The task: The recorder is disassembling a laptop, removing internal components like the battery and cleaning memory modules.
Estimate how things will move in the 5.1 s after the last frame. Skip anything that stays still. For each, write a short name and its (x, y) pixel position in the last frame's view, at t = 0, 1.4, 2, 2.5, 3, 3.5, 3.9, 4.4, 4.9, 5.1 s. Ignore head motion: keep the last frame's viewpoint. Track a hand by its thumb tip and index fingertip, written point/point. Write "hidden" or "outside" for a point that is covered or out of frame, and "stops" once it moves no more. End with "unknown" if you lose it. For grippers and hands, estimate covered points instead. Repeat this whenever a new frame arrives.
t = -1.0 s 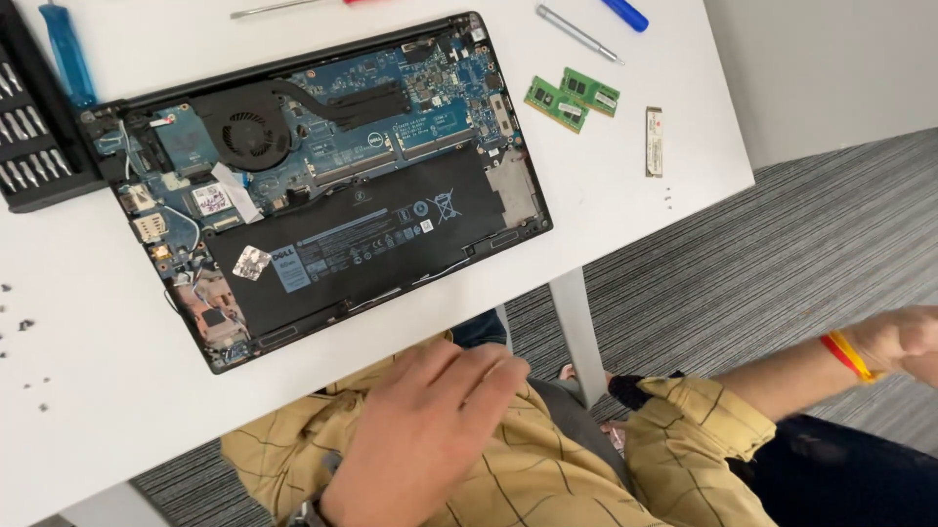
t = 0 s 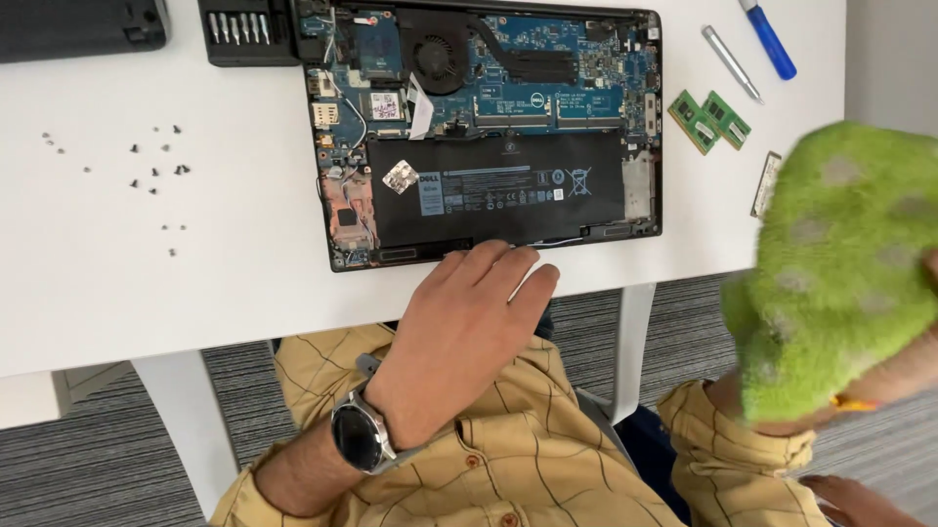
green cleaning cloth: (835, 263) (505, 13) (483, 15) (476, 42) (464, 16) (471, 33) (494, 15) (496, 29) (584, 30) (593, 27)
left hand: (517, 308)/(539, 270) (507, 192)/(440, 86) (502, 198)/(444, 87) (500, 191)/(443, 98) (503, 192)/(443, 94) (503, 188)/(443, 95) (506, 190)/(450, 89) stops
right hand: outside (528, 68)/(525, 50) (503, 83)/(476, 59) (517, 98)/(490, 82) (495, 63)/(470, 51) (512, 78)/(486, 71) (540, 62)/(508, 54) (524, 56)/(512, 54) (596, 77)/(583, 53) (607, 66)/(599, 44)

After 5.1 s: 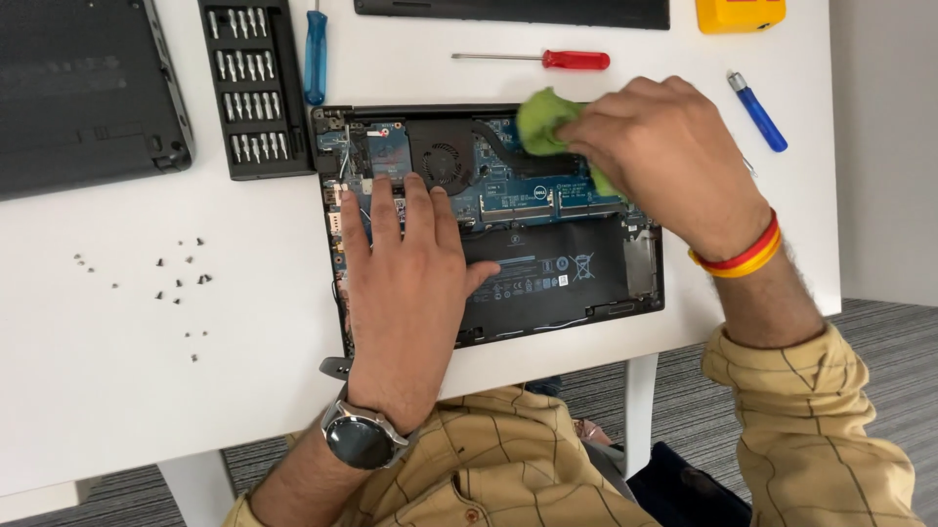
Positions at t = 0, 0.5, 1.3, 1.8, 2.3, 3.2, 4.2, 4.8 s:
green cleaning cloth: (557, 126) (630, 110) (766, 36) (772, 41) stops
silver precision screwdriver: (728, 136) (728, 136) (728, 136) (764, 95) (631, 56) (610, 78) (599, 94) (597, 106)
left hand: (493, 275)/(430, 192) (494, 269)/(432, 190) (492, 267)/(425, 198) (494, 266)/(432, 183) (525, 174)/(519, 113) (514, 167)/(501, 134) (503, 171)/(491, 137) (500, 171)/(484, 147)
right hand: (576, 155)/(567, 137) (664, 119)/(654, 109) (798, 73)/(804, 65) (769, 119)/(787, 85) (618, 83)/outside (591, 95)/(651, 34) (585, 101)/(626, 60) (590, 103)/(631, 66)

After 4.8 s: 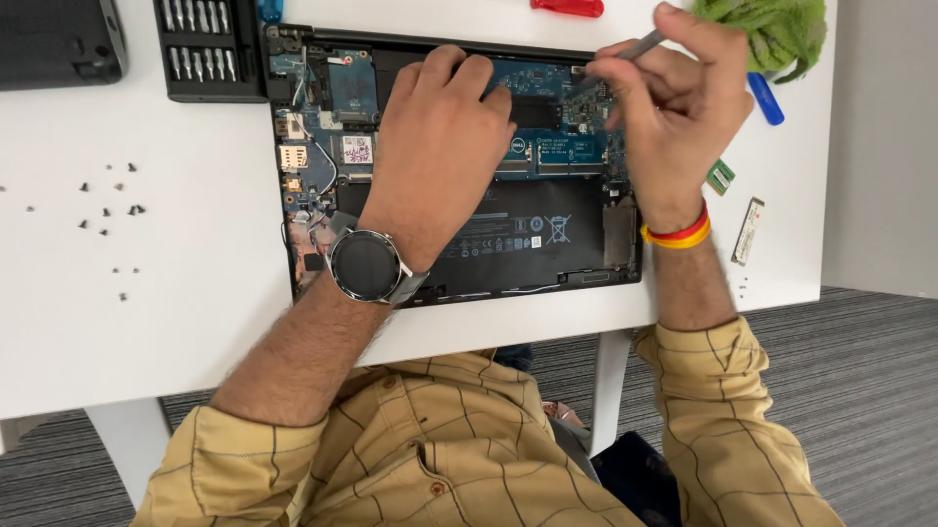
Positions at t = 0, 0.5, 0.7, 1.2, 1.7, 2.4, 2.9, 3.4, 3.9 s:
silver precision screwdriver: (616, 63) (607, 85) (603, 86) (594, 87) (625, 78) (545, 62) (517, 80) (521, 70) (555, 85)
left hand: (504, 126)/(490, 97) (498, 125)/(488, 98) (495, 124)/(486, 97) (495, 122)/(484, 101) (489, 131)/(487, 97) (475, 119)/(482, 100) (525, 104)/(518, 67) (519, 84)/(522, 61) (528, 102)/(534, 79)
right hand: (609, 58)/(663, 17) (608, 76)/(654, 38) (609, 76)/(650, 40) (617, 76)/(639, 42) (640, 61)/(684, 32) (572, 53)/(599, 8) (561, 56)/(557, 31) (552, 70)/(581, 42) (582, 95)/(595, 60)

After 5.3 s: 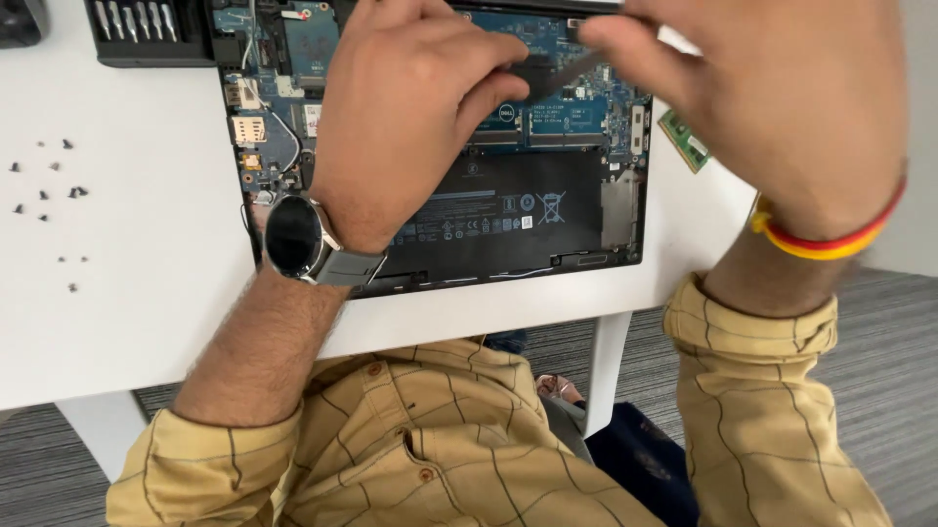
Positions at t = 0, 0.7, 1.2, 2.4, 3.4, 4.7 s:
silver precision screwdriver: (569, 73) outside (637, 26) (639, 33) (621, 11) (594, 76)
left hand: (523, 83)/(518, 46) (491, 77)/(501, 58) (476, 71)/(504, 54) (481, 74)/(505, 54) (491, 77)/(500, 59) (573, 104)/(587, 80)
right hand: (652, 57)/(667, 25) outside (682, 38)/outside (688, 47)/(694, 6) outside (658, 122)/(670, 97)

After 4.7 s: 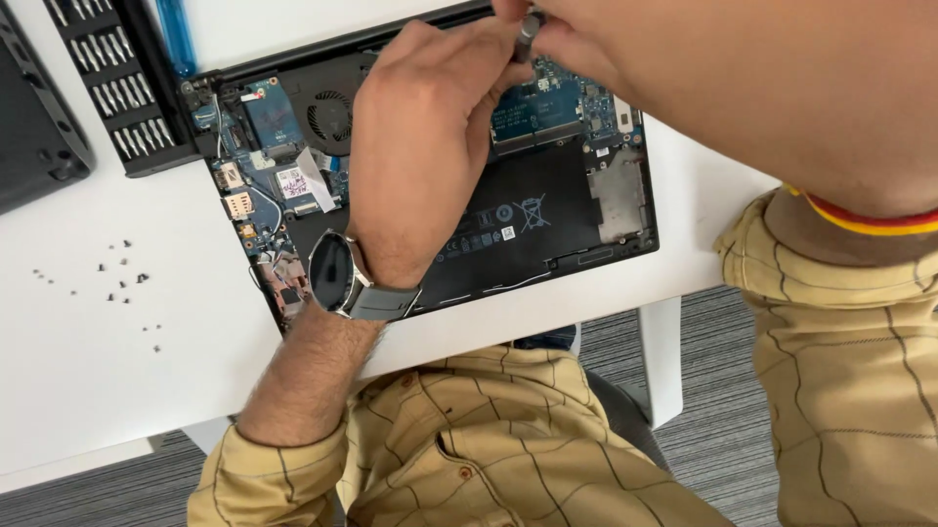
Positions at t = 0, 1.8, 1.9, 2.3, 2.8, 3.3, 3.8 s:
silver precision screwdriver: (528, 37) hidden hidden (683, 206) hidden hidden hidden
left hand: (509, 77)/(515, 47) (480, 296)/(461, 229) (472, 307)/(456, 241) (441, 313)/(441, 251) (391, 309)/(379, 230) (393, 322)/(347, 222) (393, 321)/(360, 257)
right hand: (623, 66)/(639, 26) (583, 92)/(574, 57) unknown

